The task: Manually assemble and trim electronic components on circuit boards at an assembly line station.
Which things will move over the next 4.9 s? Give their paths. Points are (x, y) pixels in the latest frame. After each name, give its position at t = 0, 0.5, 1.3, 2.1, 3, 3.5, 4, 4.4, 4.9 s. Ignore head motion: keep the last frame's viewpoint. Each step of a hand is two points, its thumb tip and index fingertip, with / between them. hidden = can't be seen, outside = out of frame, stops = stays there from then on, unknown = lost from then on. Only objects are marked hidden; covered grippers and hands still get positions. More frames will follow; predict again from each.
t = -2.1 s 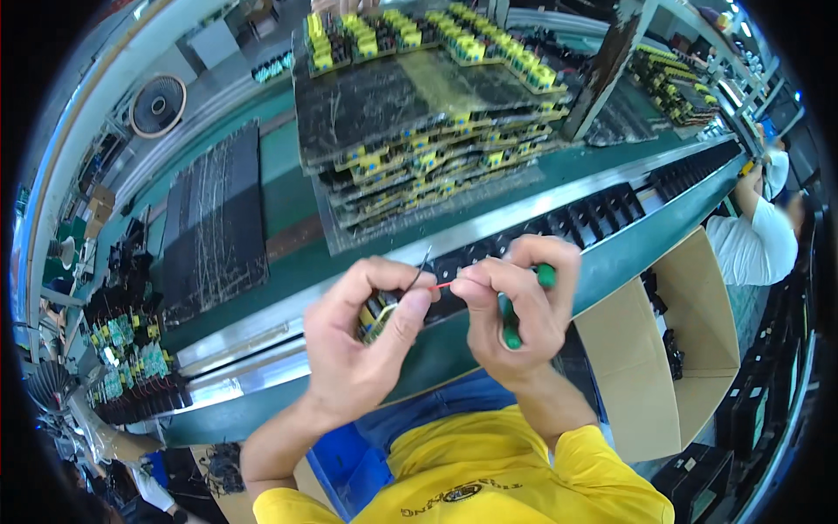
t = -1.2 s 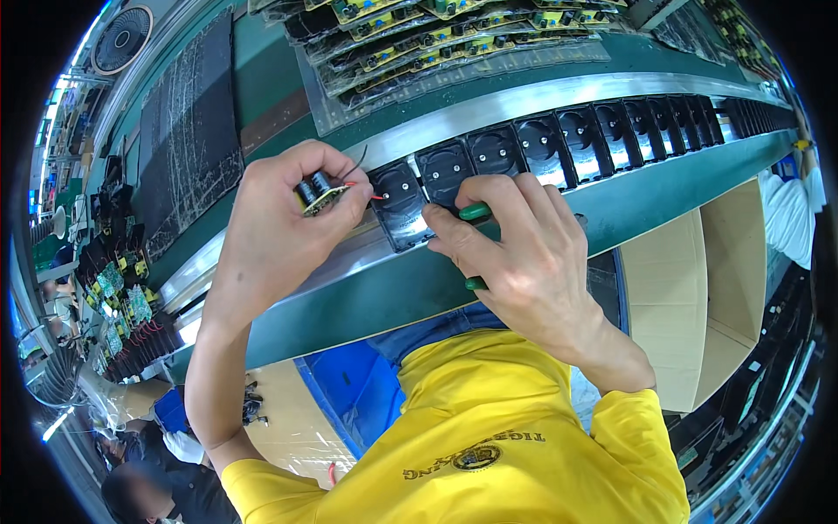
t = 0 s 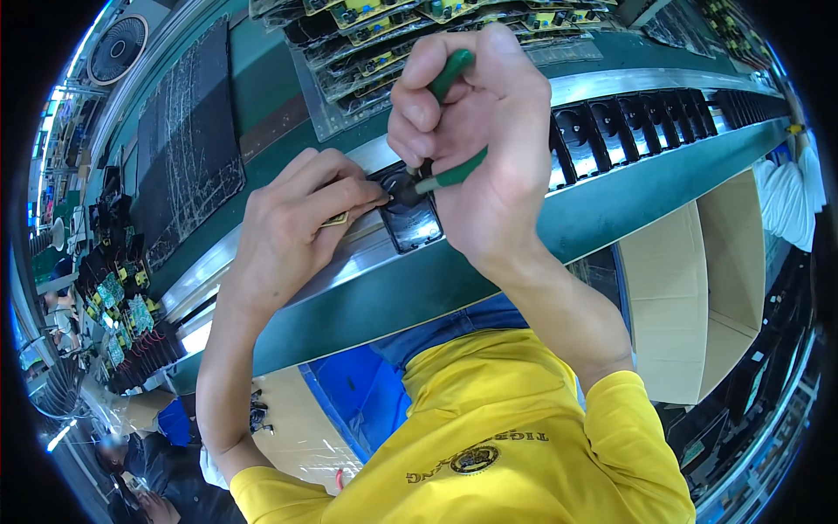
green-handled cutting pliers: (439, 151) (402, 152) (500, 236) hidden (426, 138) (418, 133) (483, 229) (723, 143) (696, 126)
small circuit board with wires: (335, 216) (350, 212) (356, 223) (364, 205) (387, 205) (376, 206) (386, 117) (251, 209) (138, 316)
black plastic adapter housing: (410, 212) (410, 212) (410, 212) (410, 212) (410, 212) (410, 212) (410, 212) (265, 276) (164, 334)
black plastic adapter housing: (451, 176) (451, 176) (451, 176) (451, 176) (451, 176) (451, 176) (451, 176) (502, 173) (433, 198)
row of black plastic housings: (602, 134) (602, 134) (602, 134) (602, 134) (602, 134) (602, 134) (602, 134) (602, 143) (561, 148)
left hand: (357, 205)/(372, 197) (360, 201)/(376, 196) (380, 211)/(382, 197) (387, 192)/(388, 188) (391, 198)/(392, 193) (389, 201)/(390, 192) (384, 146)/(403, 106) (273, 263)/(276, 246) (176, 325)/(166, 316)
right hand: (486, 35)/(392, 68) (419, 47)/(372, 97) (462, 232)/(440, 213) unknown

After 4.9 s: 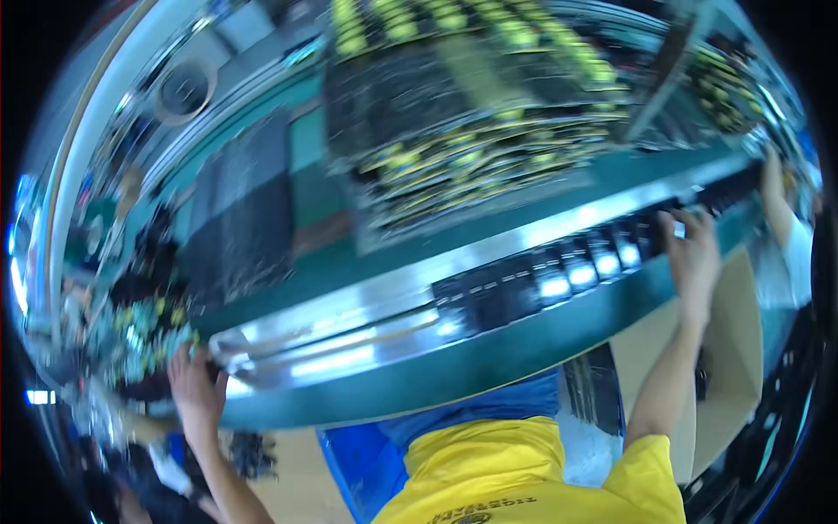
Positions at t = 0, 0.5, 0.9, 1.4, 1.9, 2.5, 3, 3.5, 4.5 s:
green-handled cutting pliers: (686, 232) (698, 253) (687, 256) (620, 264) (594, 322) (492, 344) stops
small circuit board with wires: hidden (511, 34) (549, 106) (553, 281) (479, 355) (382, 295) (383, 294) (391, 291) (392, 291)
black plastic adapter housing: (453, 308) (428, 318) (438, 315) stops
left hand: (214, 363)/(207, 352) (528, 51)/(517, 26) (551, 124)/(571, 72) (538, 291)/(614, 171) (498, 320)/(506, 301) (403, 305)/(401, 301) stops
right hand: (667, 219)/(678, 218) (682, 235)/(691, 224) (635, 255)/(656, 206) (546, 281)/(553, 246) (496, 333)/(519, 310) (464, 340)/(458, 327) stops

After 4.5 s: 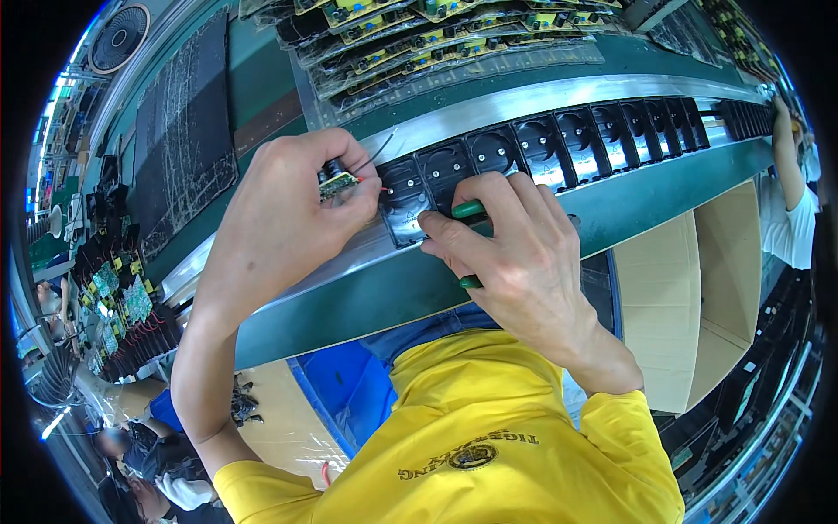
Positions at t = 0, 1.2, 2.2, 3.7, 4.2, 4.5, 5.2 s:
green-handled cutting pliers: (484, 237) (484, 239) hidden (637, 278) (633, 281) (655, 356) (637, 494)
small circuit board with wires: (337, 179) (335, 183) (336, 181) (440, 316) (450, 318) (458, 329) (496, 370)
left hand: (359, 193)/(351, 188) (353, 196)/(351, 191) (352, 194)/(349, 190) (504, 285)/(483, 271) (514, 291)/(493, 279) (524, 311)/(534, 298) (546, 368)/(557, 379)

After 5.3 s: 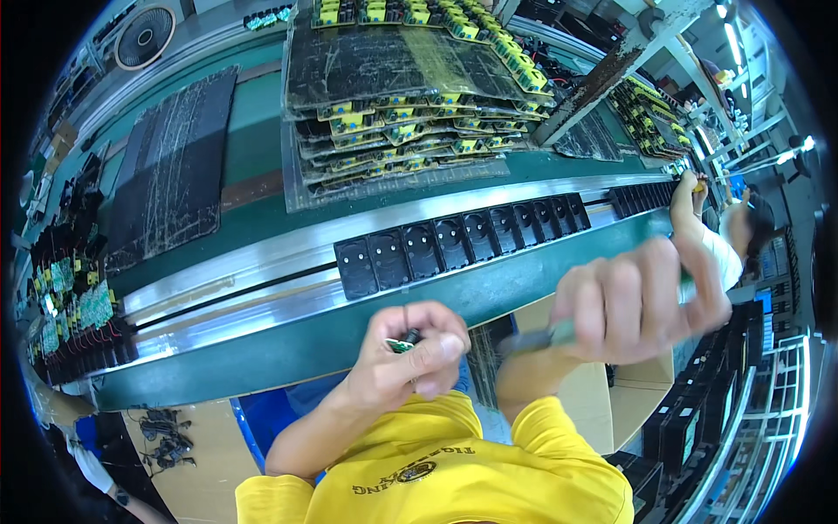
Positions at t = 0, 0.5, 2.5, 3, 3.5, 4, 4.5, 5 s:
green-handled cutting pliers: (570, 330) (493, 294) hidden hidden (402, 305) (428, 245) (370, 223) (386, 221)
small circuit board with wires: (405, 346) (372, 327) (301, 249) (301, 250) (307, 252) (298, 267) (305, 272) (314, 271)
left hand: (455, 356)/(465, 355) (417, 317)/(413, 309) (321, 262)/(316, 259) (320, 261)/(315, 258) (322, 264)/(318, 261) (314, 272)/(323, 262) (321, 265)/(331, 260) (328, 268)/(334, 261)
right hand: (710, 309)/(716, 294) (421, 321)/(424, 297) unknown

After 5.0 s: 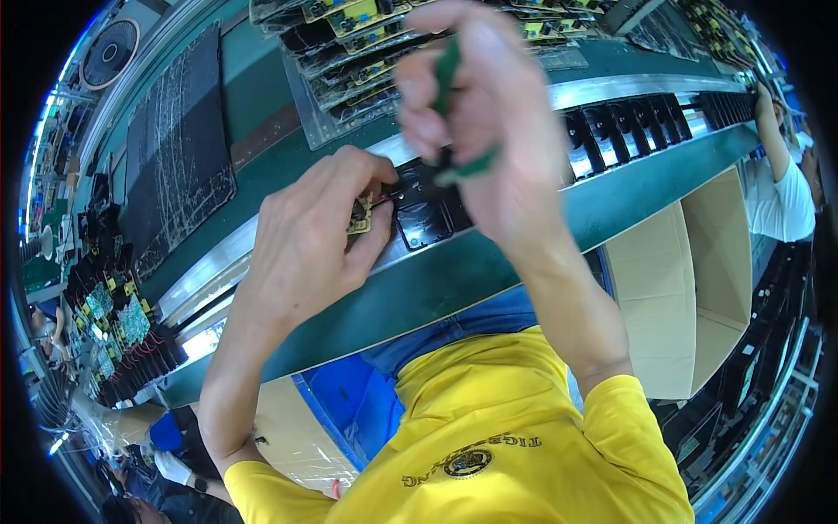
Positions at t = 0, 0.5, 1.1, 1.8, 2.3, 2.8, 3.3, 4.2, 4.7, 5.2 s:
green-handled cutting pliers: (453, 134) (495, 233) (494, 235) (493, 233) (455, 130) (440, 133) (473, 237) (667, 140) (691, 158) (673, 137)
small circuit board with wires: (359, 216) (360, 209) (363, 203) (390, 201) (396, 211) (385, 206) (389, 131) (268, 194) (213, 234) (213, 234)
small circuit board with wires: hidden hidden hidden hidden hidden hidden hidden hidden outside (524, 154)
row of black plastic housings: (585, 141) (585, 141) (585, 141) (585, 141) (585, 141) (585, 141) (585, 141) (547, 149) (561, 146) (561, 146)
left hand: (377, 208)/(383, 198) (382, 199)/(384, 187) (378, 194)/(382, 184) (400, 189)/(399, 188) (395, 200)/(394, 193) (389, 195)/(388, 182) (385, 136)/(404, 82) outside outside (563, 206)/(561, 49)
right hand: (479, 23)/(402, 57) (456, 231)/(449, 214) (454, 235)/(448, 215) (458, 232)/(445, 201) (452, 55)/(420, 53) (396, 67)/(366, 87) (456, 238)/(438, 222) (650, 122)/(662, 118) (649, 139)/(667, 109) (553, 187)/(570, 120)

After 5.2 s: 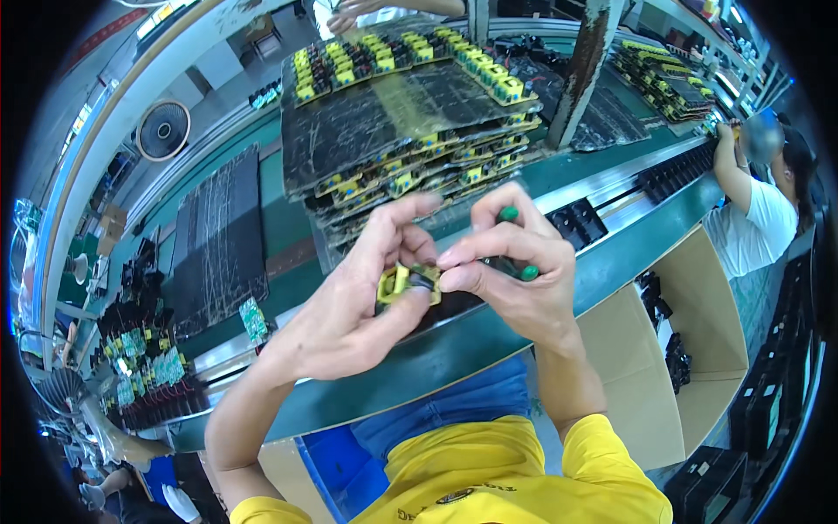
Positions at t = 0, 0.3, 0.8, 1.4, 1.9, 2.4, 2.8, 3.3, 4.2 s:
green-handled cutting pliers: (515, 249) (466, 285) (437, 337) (438, 337) (426, 321) (386, 275) (377, 277) (443, 323) (447, 332)
small circuit board with wires: (409, 284) (338, 325) (329, 314) (332, 313) (340, 321) (347, 322) (348, 318) (349, 323) (368, 314)
left hand: (435, 309)/(432, 219) (391, 335)/(392, 314) (352, 314)/(350, 314) (353, 313)/(347, 311) (358, 319)/(362, 313) (357, 316)/(365, 312) (359, 313)/(365, 310) (361, 319)/(364, 312) (376, 306)/(379, 298)
right hand: (432, 299)/(430, 263) (403, 344)/(401, 315) (411, 341)/(403, 325) (411, 339)/(404, 327) (378, 342)/(370, 298) (414, 207)/(372, 233) (379, 226)/(362, 245) (409, 325)/(400, 308) (416, 335)/(410, 321)

